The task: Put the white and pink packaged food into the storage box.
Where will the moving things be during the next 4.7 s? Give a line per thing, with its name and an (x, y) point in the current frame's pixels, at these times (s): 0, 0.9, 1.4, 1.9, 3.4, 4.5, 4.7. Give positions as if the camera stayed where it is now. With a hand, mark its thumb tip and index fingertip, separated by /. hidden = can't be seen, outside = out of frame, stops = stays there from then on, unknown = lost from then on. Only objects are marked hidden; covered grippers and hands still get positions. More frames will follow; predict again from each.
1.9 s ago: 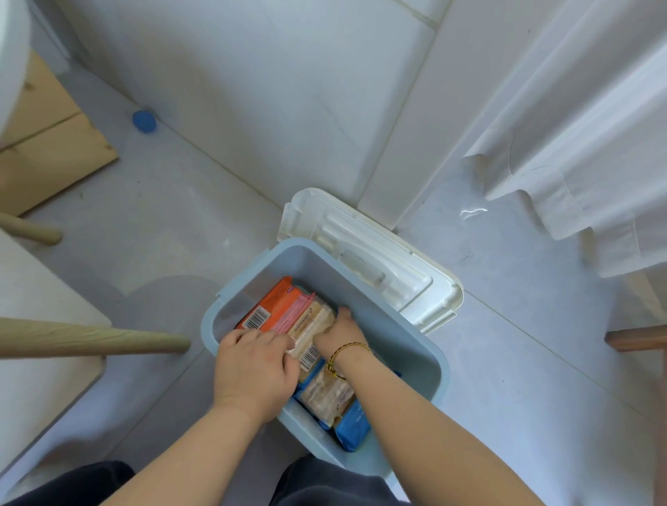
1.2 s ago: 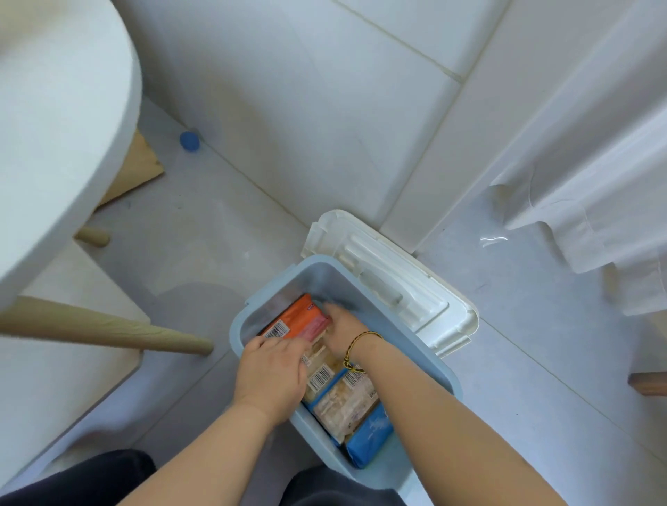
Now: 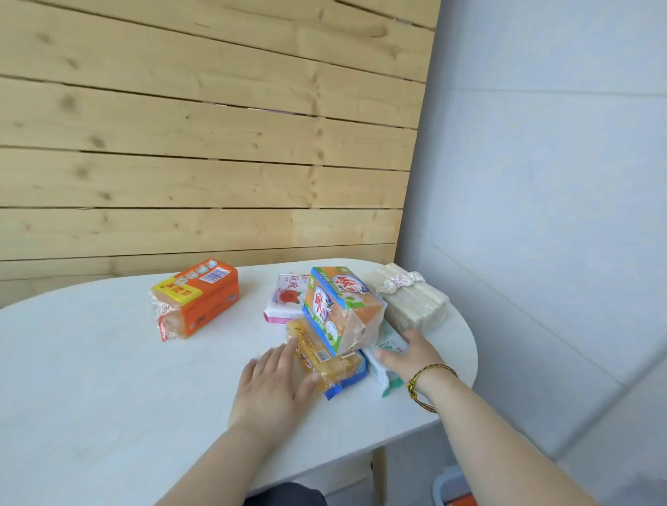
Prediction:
white and green packet: (386, 355) (387, 369) (430, 364) (403, 317) outside outside outside
white and pink packet: (288, 296) (288, 296) (292, 293) (297, 286) outside outside outside
left hand: (317, 374)/(292, 321) (314, 363)/(296, 325) (286, 307)/(275, 303) (310, 308)/(279, 283) outside/(505, 493) outside outside
right hand: (368, 351)/(390, 341) (371, 352)/(388, 351) (422, 356)/(437, 361) (398, 308)/(401, 315) outside outside/(503, 505) outside

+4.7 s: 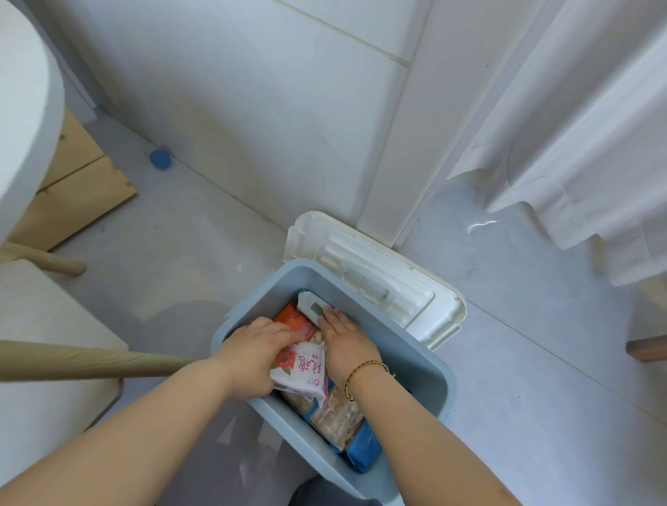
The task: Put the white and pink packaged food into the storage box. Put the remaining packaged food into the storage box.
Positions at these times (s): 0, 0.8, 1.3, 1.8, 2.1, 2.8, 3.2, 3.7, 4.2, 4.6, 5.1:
white and green packet: (314, 308) (325, 315) stops
white and pink packet: (299, 369) (353, 352) (365, 354) (375, 360) (380, 359) (391, 371) (378, 371) stops
left hand: (285, 367)/(313, 322) (308, 384)/(319, 307) (294, 369)/(296, 327) (297, 365)/(298, 329) (295, 364)/(298, 328) (291, 366)/(302, 327) (252, 362)/(264, 346) unknown
right hand: (326, 341)/(318, 304) (360, 367)/(364, 349) (375, 406)/(383, 378) (368, 402)/(376, 350) (367, 407)/(382, 355) (356, 397)/(355, 336) (362, 371)/(352, 364) unknown

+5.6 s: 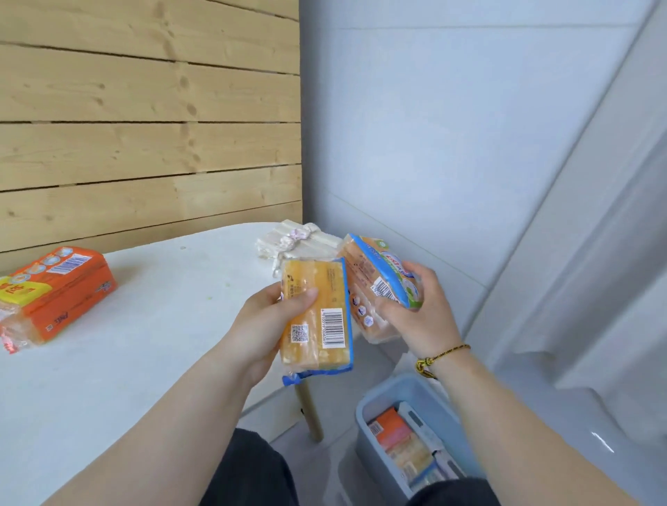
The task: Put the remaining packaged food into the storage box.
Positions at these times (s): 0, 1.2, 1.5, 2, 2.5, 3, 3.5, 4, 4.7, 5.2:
yellow packet with blue edge: (316, 318) (399, 419) (400, 416) (398, 409) (388, 404) stops
blue, green and orange pack: (379, 285) (436, 457) (429, 454) (423, 456) (399, 431) (400, 432) stops
clear tied bag of white bars: (299, 244) (299, 244) (299, 244) (299, 244) (299, 244) (299, 244) (299, 244) (299, 244) (289, 257) (378, 273)
left hand: (318, 291)/(324, 291) (409, 419)/(402, 392) (403, 416)/(402, 386) (402, 422)/(389, 372) (390, 384)/(379, 376) (390, 387)/(381, 374) (399, 361)/(400, 364) (257, 287)/(261, 276) (255, 295)/(237, 281) (342, 307)/(339, 302)
right hand: (370, 299)/(395, 264) (428, 462)/(447, 440) (413, 463)/(448, 432) (407, 449)/(449, 423) (391, 429)/(426, 415) (392, 437)/(416, 418) (456, 398)/(439, 399) (326, 283)/(334, 265) (281, 266)/(288, 221) (371, 288)/(389, 230)

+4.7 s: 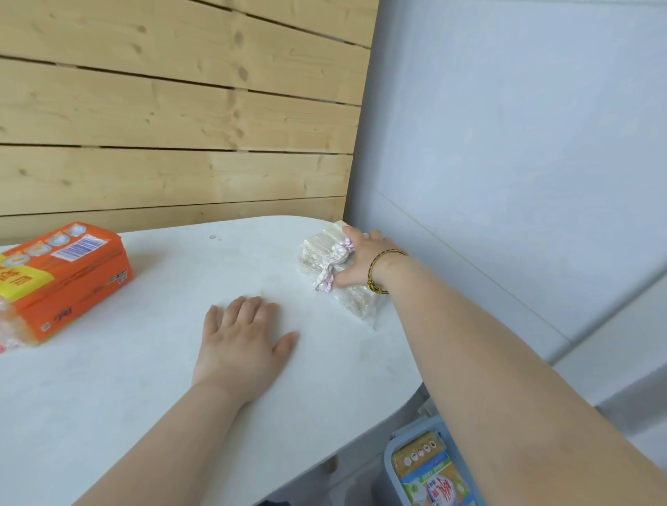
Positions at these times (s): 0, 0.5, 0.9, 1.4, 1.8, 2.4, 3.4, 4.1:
clear tied bag of white bars: (339, 269) (466, 318) (553, 485) outside outside outside outside hidden
left hand: (304, 323)/(276, 293) (420, 361)/(405, 345) (479, 463)/(485, 439) outside/(430, 469) outside outside outside (293, 371)/(317, 358)
right hand: (330, 281)/(342, 226) (455, 337)/(481, 261) outside/(575, 443) outside outside outside outside (457, 377)/(442, 369)

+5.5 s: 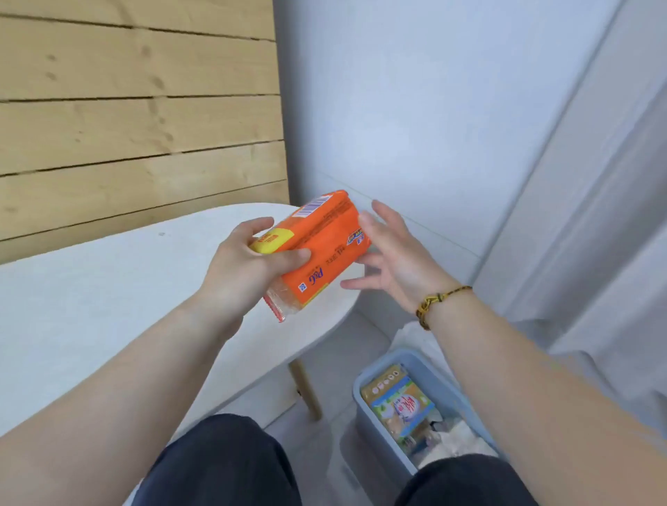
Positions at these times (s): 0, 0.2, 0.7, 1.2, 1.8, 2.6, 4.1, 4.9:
yellow packet with blue edge: (384, 383) (384, 383) (384, 383) (384, 383) (384, 383) (384, 383) (382, 399) (425, 367)
orange pack with yellow label: (313, 250) (443, 307) (459, 418) (436, 424) (438, 418) (423, 428) (447, 432) (447, 432)
left hand: (312, 254)/(283, 213) (447, 312)/(411, 285) (464, 423)/(440, 398) (431, 418)/(420, 407) (429, 412)/(426, 401) (399, 412)/(398, 381) (405, 387)/(404, 384) (419, 364)/(424, 347)
right hand: (352, 215)/(363, 200) (446, 277)/(441, 271) (443, 388)/(449, 391) (424, 390)/(435, 394) (431, 423)/(436, 396) (442, 470)/(417, 419) (426, 394)/(433, 417) (436, 384)/(456, 352)

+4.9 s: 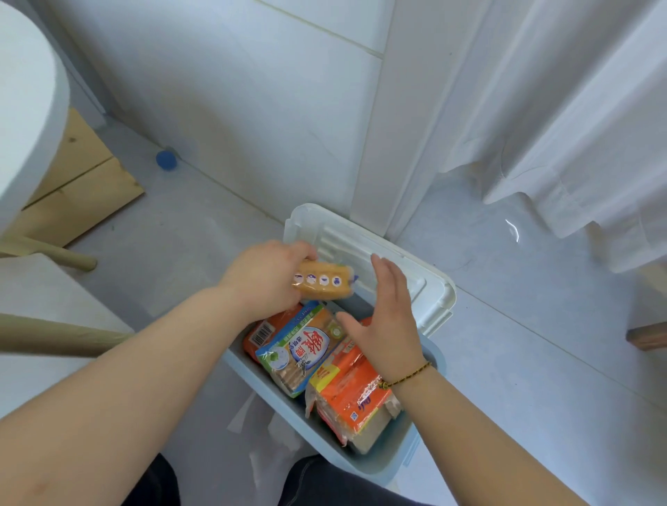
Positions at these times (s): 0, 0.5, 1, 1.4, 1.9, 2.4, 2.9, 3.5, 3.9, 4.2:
yellow packet with blue edge: (321, 280) (315, 285) (317, 290) (324, 294) stops
blue, green and orange pack: (302, 349) (302, 349) (289, 339) (299, 340) (281, 325) (276, 323) (263, 315) stops
orange pack with yellow label: (349, 389) (349, 389) (349, 389) (343, 383) (329, 381) (324, 389) (304, 365) (315, 353) stops
white plastic box lid: (372, 263) (372, 263) (372, 263) (372, 263) (372, 263) (372, 263) (372, 263) (372, 263) (367, 262) (354, 258)
left hand: (307, 282)/(316, 251) (296, 299)/(291, 254) (308, 337)/(298, 278) (301, 370)/(292, 292) (288, 308)/(277, 268) (308, 312)/(327, 304) (305, 305)/(326, 293) (305, 349)/(321, 299) (321, 402)/(304, 317) (312, 404)/(308, 323)
right hand: (335, 305)/(365, 249) (316, 325)/(343, 308) (332, 293)/(327, 286) (361, 395)/(323, 323) (367, 414)/(332, 362) (360, 424)/(324, 375) (312, 350)/(280, 322) (316, 379)/(312, 338) (414, 290)/(437, 251) (422, 271)/(423, 270)

